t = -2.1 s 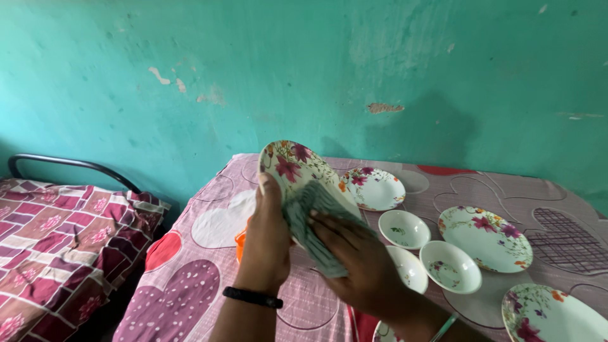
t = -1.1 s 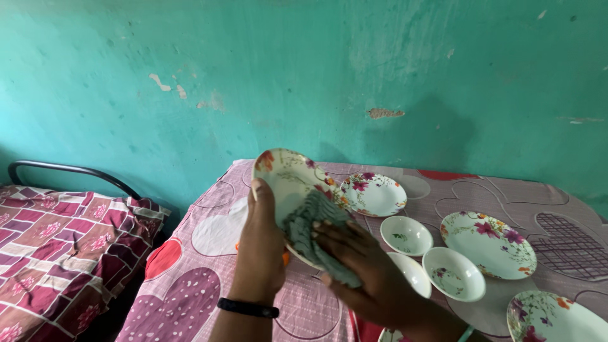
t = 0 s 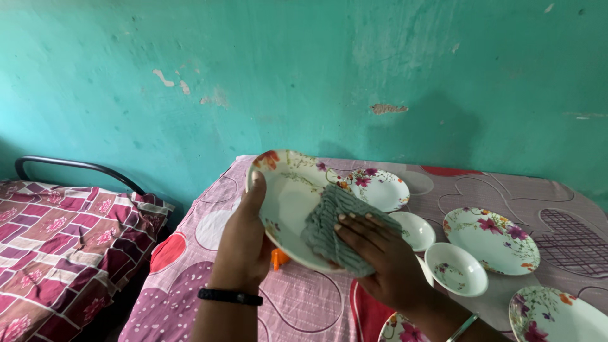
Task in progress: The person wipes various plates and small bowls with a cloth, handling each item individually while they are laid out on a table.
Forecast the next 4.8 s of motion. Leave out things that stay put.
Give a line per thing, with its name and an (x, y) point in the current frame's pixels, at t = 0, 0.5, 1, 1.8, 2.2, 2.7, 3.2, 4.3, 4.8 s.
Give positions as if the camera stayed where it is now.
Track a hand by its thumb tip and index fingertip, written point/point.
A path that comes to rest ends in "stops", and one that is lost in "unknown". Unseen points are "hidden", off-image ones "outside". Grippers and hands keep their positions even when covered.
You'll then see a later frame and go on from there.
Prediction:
large white floral plate: (306, 211) (312, 208) (315, 208) (336, 230) (300, 199) (315, 201) (319, 202) (292, 195) (326, 183)
gray-green wiping cloth: (344, 228) (346, 225) (337, 231) (321, 181) (308, 225) (327, 229) (328, 228) (304, 221) (404, 187)
left hand: (254, 172)/(283, 170) (261, 171)/(292, 172) (256, 181)/(294, 179) (285, 191)/(306, 173) (251, 190)/(265, 173) (291, 190)/(288, 177) (285, 186)/(307, 180) (250, 178)/(267, 167) (256, 166)/(285, 157)
right hand: (350, 268)/(337, 225) (354, 263)/(338, 223) (347, 272)/(329, 238) (317, 226)/(312, 191) (307, 268)/(299, 232) (327, 268)/(322, 230) (328, 268)/(321, 228) (317, 257)/(311, 219) (399, 173)/(383, 167)

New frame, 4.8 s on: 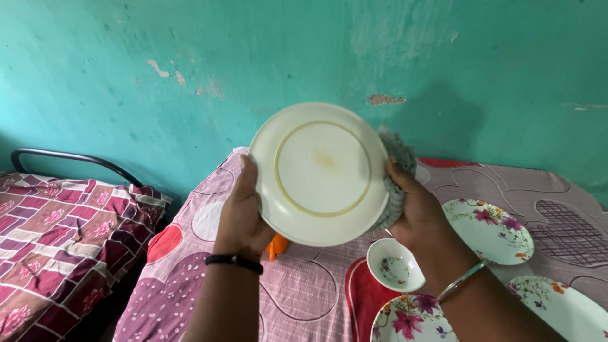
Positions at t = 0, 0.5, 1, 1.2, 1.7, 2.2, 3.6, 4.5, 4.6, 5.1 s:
large white floral plate: (318, 174) (322, 178) (328, 184) (334, 182) (333, 194) (321, 189) (317, 201) (295, 175) (292, 182) (302, 178)
gray-green wiping cloth: (398, 178) (300, 183) (315, 163) (382, 118) (379, 125) (372, 142) (379, 159) (298, 214) (323, 211) (334, 211)
left hand: (246, 157)/(277, 148) (263, 160)/(296, 154) (284, 160)/(310, 151) (304, 163)/(334, 165) (312, 182)/(337, 166) (262, 171)/(301, 160) (271, 193)/(285, 187) (234, 167)/(265, 154) (232, 160)/(263, 153) (247, 156)/(282, 150)
right hand: (393, 163)/(377, 157) (298, 226)/(291, 180) (315, 186)/(324, 135) (379, 116)/(379, 112) (380, 119)/(374, 112) (366, 135)/(364, 133) (371, 161)/(372, 141) (296, 254)/(291, 214) (322, 245)/(312, 209) (332, 244)/(317, 210)

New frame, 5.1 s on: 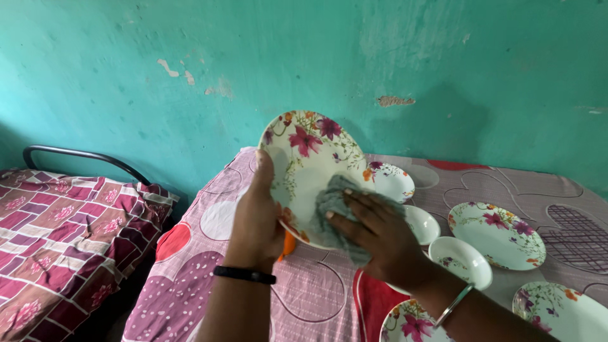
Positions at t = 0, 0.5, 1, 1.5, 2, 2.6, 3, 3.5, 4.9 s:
large white floral plate: (315, 180) (322, 179) (321, 181) (335, 205) (341, 209) (327, 250) (332, 285) (331, 299) (325, 295)
gray-green wiping cloth: (348, 214) (343, 217) (341, 214) (348, 174) (348, 172) (375, 237) (378, 273) (370, 283) (363, 287)
left hand: (262, 157)/(296, 152) (272, 144)/(306, 146) (257, 156)/(293, 150) (284, 169)/(320, 164) (291, 173)/(313, 166) (274, 226)/(286, 227) (291, 274)/(291, 270) (297, 290)/(286, 275) (298, 283)/(290, 276)
right hand: (344, 246)/(330, 212) (345, 255)/(327, 215) (340, 255)/(321, 217) (336, 195)/(340, 151) (334, 184)/(339, 143) (366, 229)/(369, 211) (365, 260)/(370, 246) (361, 272)/(368, 252) (356, 276)/(360, 254)

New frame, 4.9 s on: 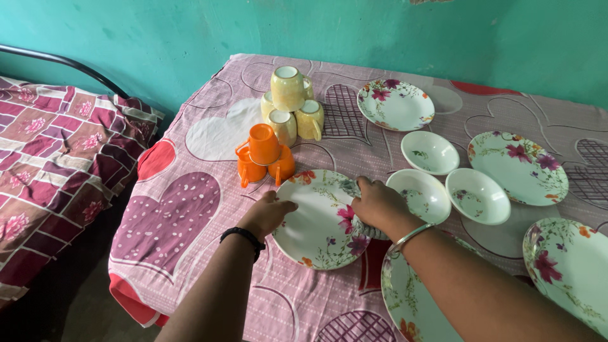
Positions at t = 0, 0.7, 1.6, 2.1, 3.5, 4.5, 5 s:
large white floral plate: (320, 219) (342, 212) stops
small white floral plate: (395, 105) (395, 105) (395, 105) (395, 105) (390, 103) outside outside
gray-green wiping cloth: (362, 211) (372, 162) (445, 85) (444, 83) (415, 98) outside outside
left hand: (296, 205)/(287, 199) (304, 177)/(291, 165) (380, 81)/(347, 58) (385, 117)/(387, 79) (384, 126)/(388, 117) outside outside
right hand: (356, 200)/(361, 179) (372, 157)/(379, 133) (441, 83)/(446, 55) (442, 83)/(450, 59) (424, 105)/(422, 83) outside outside

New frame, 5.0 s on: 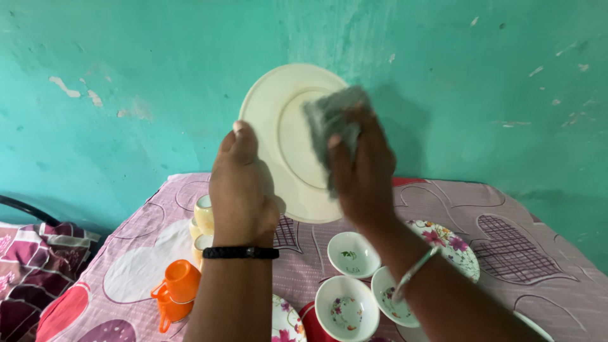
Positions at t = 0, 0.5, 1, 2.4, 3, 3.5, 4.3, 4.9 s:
small white floral plate: (302, 143) (299, 181) (310, 199) (282, 185) (286, 187) (292, 196) (282, 203) (281, 201)
gray-green wiping cloth: (334, 128) (352, 147) (405, 167) (297, 229) (292, 229) (298, 231) (321, 236) (299, 242)
left hand: (236, 130)/(261, 132) (236, 153)/(261, 164) (243, 200)/(257, 202) (261, 172)/(271, 159) (244, 180)/(271, 170) (237, 185)/(263, 166) (239, 180)/(268, 175) (258, 189)/(283, 180)
right hand: (332, 136)/(342, 111) (354, 133)/(367, 117) (438, 139)/(413, 129) (288, 260)/(289, 217) (288, 262)/(288, 219) (285, 262)/(284, 223) (322, 263)/(317, 228) (300, 272)/(294, 235)

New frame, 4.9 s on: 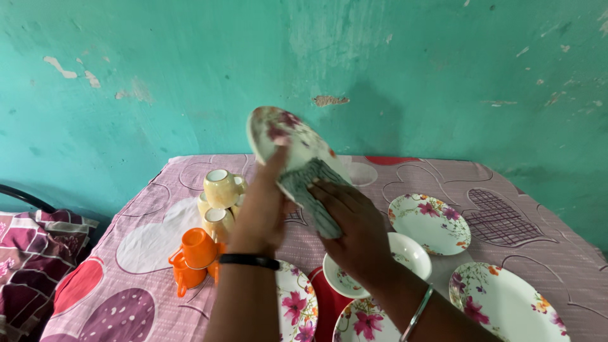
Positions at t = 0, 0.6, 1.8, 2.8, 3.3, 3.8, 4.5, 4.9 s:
small white floral plate: (298, 160) (342, 191) (295, 160) (296, 170) (312, 172) (321, 161) (298, 160) (331, 175)
gray-green wiping cloth: (316, 194) (325, 166) (326, 189) (314, 184) (340, 182) (368, 184) (396, 173) (316, 156)
left hand: (279, 146)/(298, 141) (294, 156)/(328, 156) (261, 127)/(284, 146) (236, 142)/(271, 141) (269, 144)/(299, 145) (283, 149)/(293, 150) (239, 148)/(275, 137) (283, 155)/(307, 149)
right hand: (318, 221)/(312, 187) (314, 193)/(315, 152) (322, 218)/(320, 186) (309, 212)/(303, 181) (328, 186)/(330, 166) (345, 178)/(351, 165) (405, 155)/(404, 146) (307, 180)/(314, 129)

